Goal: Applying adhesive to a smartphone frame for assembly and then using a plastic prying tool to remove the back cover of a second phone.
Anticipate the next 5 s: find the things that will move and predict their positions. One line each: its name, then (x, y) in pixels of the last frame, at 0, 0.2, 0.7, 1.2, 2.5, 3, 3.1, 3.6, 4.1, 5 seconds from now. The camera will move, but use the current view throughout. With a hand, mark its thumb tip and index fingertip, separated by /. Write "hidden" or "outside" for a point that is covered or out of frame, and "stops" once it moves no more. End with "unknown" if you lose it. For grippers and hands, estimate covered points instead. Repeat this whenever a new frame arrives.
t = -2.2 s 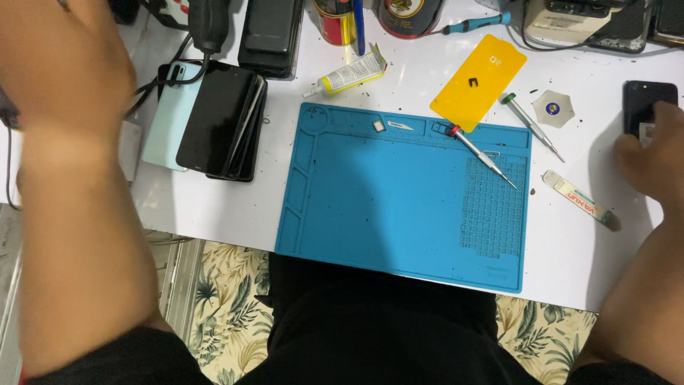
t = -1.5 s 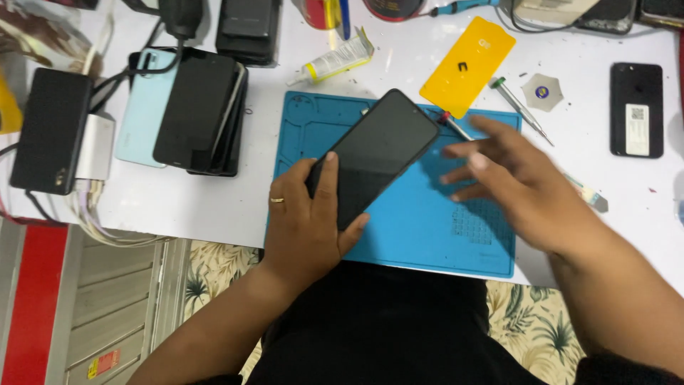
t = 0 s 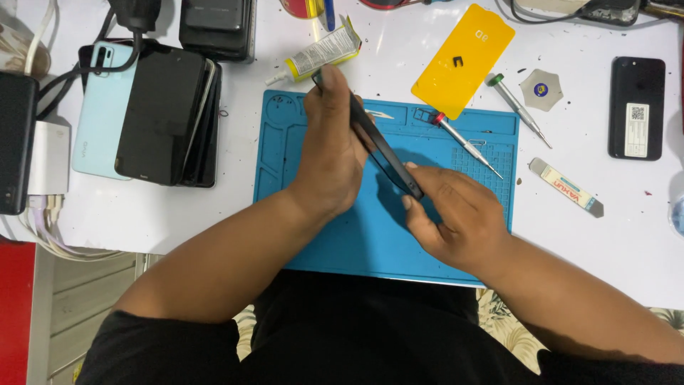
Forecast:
blue Samsung smartphone: (370, 137) (369, 142) (360, 161) (359, 158) (390, 148) (398, 152) (400, 153) (405, 164) (386, 180) (396, 152)
black phone case with orange camera trim: (368, 137) (367, 142) (361, 161) (359, 158) (389, 148) (398, 152) (400, 153) (407, 165) (416, 167) (511, 107)
left hand: (323, 81)/(345, 98) (316, 78)/(343, 98) (304, 86)/(373, 107) (299, 79)/(388, 97) (360, 86)/(427, 96) (352, 88)/(440, 132) (356, 88)/(446, 148) (363, 94)/(454, 144) (381, 96)/(453, 144) (370, 87)/(441, 127)
right hand: (405, 198)/(409, 173) (406, 205)/(403, 171) (389, 237)/(386, 201) (404, 220)/(395, 200) (401, 231)/(399, 205) (408, 225)/(404, 209) (419, 215)/(408, 211) (401, 207)/(423, 178) (423, 205)/(430, 159) (535, 143)/(498, 104)

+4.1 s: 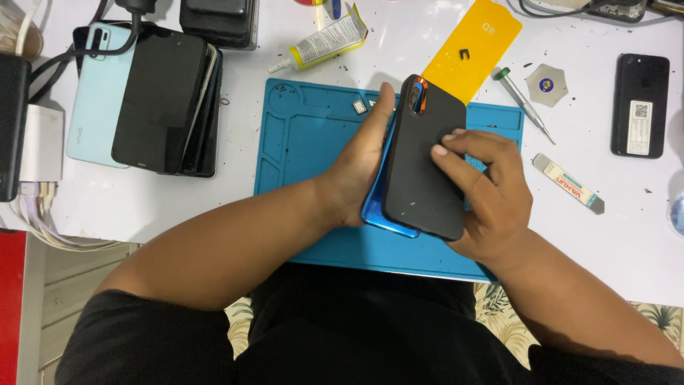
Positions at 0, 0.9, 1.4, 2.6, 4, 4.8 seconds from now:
blue Samsung smartphone: (391, 171) (403, 143) (395, 135) (397, 138) (400, 147) (389, 125)
black phone case with orange camera trim: (425, 157) (518, 100) (532, 87) stops
red-capped precision screwdriver: (475, 138) (475, 138) (475, 138) (600, 108) (577, 134) (577, 134)
left hand: (389, 85)/(461, 135) (378, 75)/(450, 118) (364, 71)/(438, 110) (364, 74)/(438, 108) (358, 81)/(442, 102) (390, 74)/(412, 98)
right hand: (431, 197)/(439, 150) (541, 137)/(505, 97) (548, 129)/(520, 91) (607, 102)/(618, 101) (382, 231)/(396, 171) (428, 158)/(426, 136)

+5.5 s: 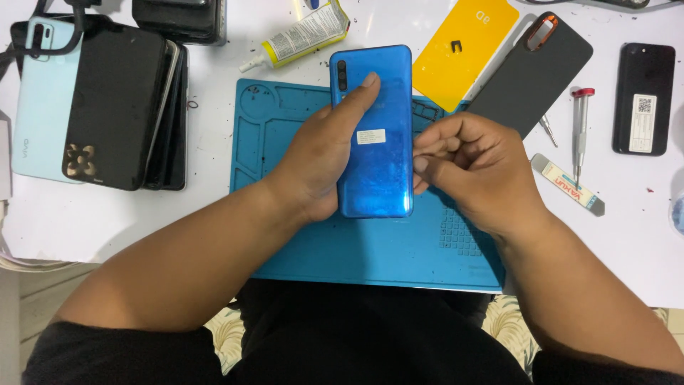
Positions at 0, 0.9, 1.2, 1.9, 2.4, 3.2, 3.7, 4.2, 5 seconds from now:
blue Samsung smartphone: (373, 133) (373, 136) (374, 140) (379, 146) (385, 155) (382, 160) (378, 148) (375, 140) (376, 148)
left hand: (375, 79)/(400, 98) (378, 85)/(400, 104) (378, 86)/(402, 112) (393, 95)/(402, 128) (403, 109)/(418, 133) (401, 110)/(407, 144) (391, 96)/(401, 130) (381, 94)/(391, 118) (384, 105)/(402, 123)
right hand: (414, 164)/(414, 144) (412, 166)/(414, 131) (412, 165)/(406, 130) (415, 155)/(411, 147) (426, 139)/(421, 158) (417, 163)/(413, 162) (412, 170)/(409, 147) (435, 122)/(431, 114) (463, 121)/(421, 57)

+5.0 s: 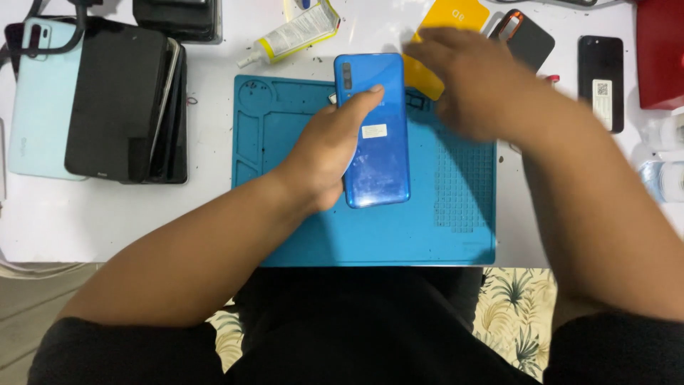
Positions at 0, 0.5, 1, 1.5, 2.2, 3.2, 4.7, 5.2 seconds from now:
blue Samsung smartphone: (373, 130) (372, 131) (371, 127) (371, 125) (377, 130) (384, 134) (356, 104) (368, 119)
yellow plastic prying card: (440, 43) (426, 66) (451, 95) (492, 141) (476, 145) (459, 157) (451, 170) (446, 170)
left hand: (379, 89)/(395, 107) (377, 88)/(395, 107) (374, 84)/(392, 103) (375, 84)/(389, 103) (383, 87)/(391, 111) (389, 90)/(400, 120) (347, 56)/(362, 83) (364, 72)/(376, 102)

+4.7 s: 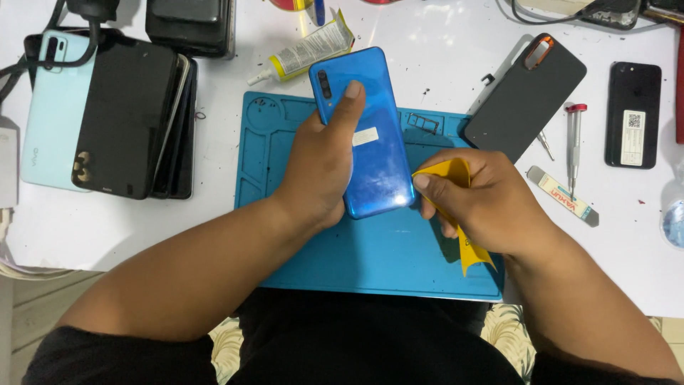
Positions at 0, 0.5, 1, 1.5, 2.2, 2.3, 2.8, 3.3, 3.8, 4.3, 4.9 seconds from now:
blue Samsung smartphone: (363, 134) (375, 150) (379, 157) (359, 135) (347, 116) (351, 118) (377, 142) (388, 155) (394, 168) (394, 176) (392, 183)
yellow plastic prying card: (460, 211) (456, 209) (453, 202) (448, 216) (438, 223) (439, 223) (455, 212) (458, 202) (465, 196) (468, 192) (474, 187)
left hand: (356, 86)/(371, 112) (373, 103)/(385, 132) (379, 111)/(382, 153) (351, 88)/(365, 115) (326, 74)/(372, 88) (320, 68)/(382, 88) (340, 76)/(412, 120) (340, 80)/(422, 117) (361, 90)/(439, 133) (367, 96)/(442, 142) (373, 105)/(435, 172)
right hand: (415, 177)/(419, 198) (419, 166)/(420, 183) (421, 154)/(424, 173) (407, 178)/(408, 194) (404, 176)/(398, 191) (403, 176)/(399, 194) (419, 164)/(419, 184) (424, 154)/(427, 169) (435, 141)/(440, 162) (444, 129)/(446, 151) (454, 124)/(452, 144)

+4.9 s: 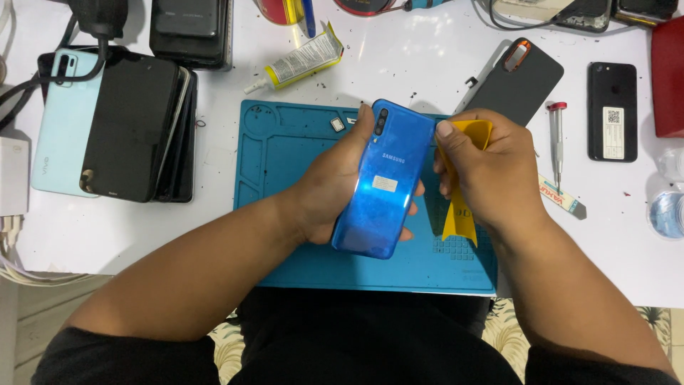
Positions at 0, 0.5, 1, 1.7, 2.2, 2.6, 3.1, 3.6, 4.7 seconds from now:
blue Samsung smartphone: (384, 180) (381, 184) (375, 191) (376, 197) (377, 198) (380, 214) (382, 200) (400, 105) (343, 116)
yellow plastic prying card: (462, 181) (471, 176) (479, 169) (476, 164) (476, 155) (464, 158) (470, 159) (491, 165) (439, 193)
left hand: (362, 106)/(424, 168) (370, 108)/(426, 171) (382, 116)/(416, 195) (388, 122)/(428, 198) (393, 124)/(425, 200) (403, 142)/(421, 221) (373, 105)/(432, 172) (283, 51)/(383, 63) (361, 118)/(359, 78)
right hand: (440, 122)/(439, 141) (443, 128)/(442, 146) (438, 143)/(438, 160) (440, 142)/(436, 156) (437, 142)/(433, 153) (429, 147)/(426, 158) (436, 142)/(434, 149) (477, 103)/(473, 112) (429, 130)/(430, 145)

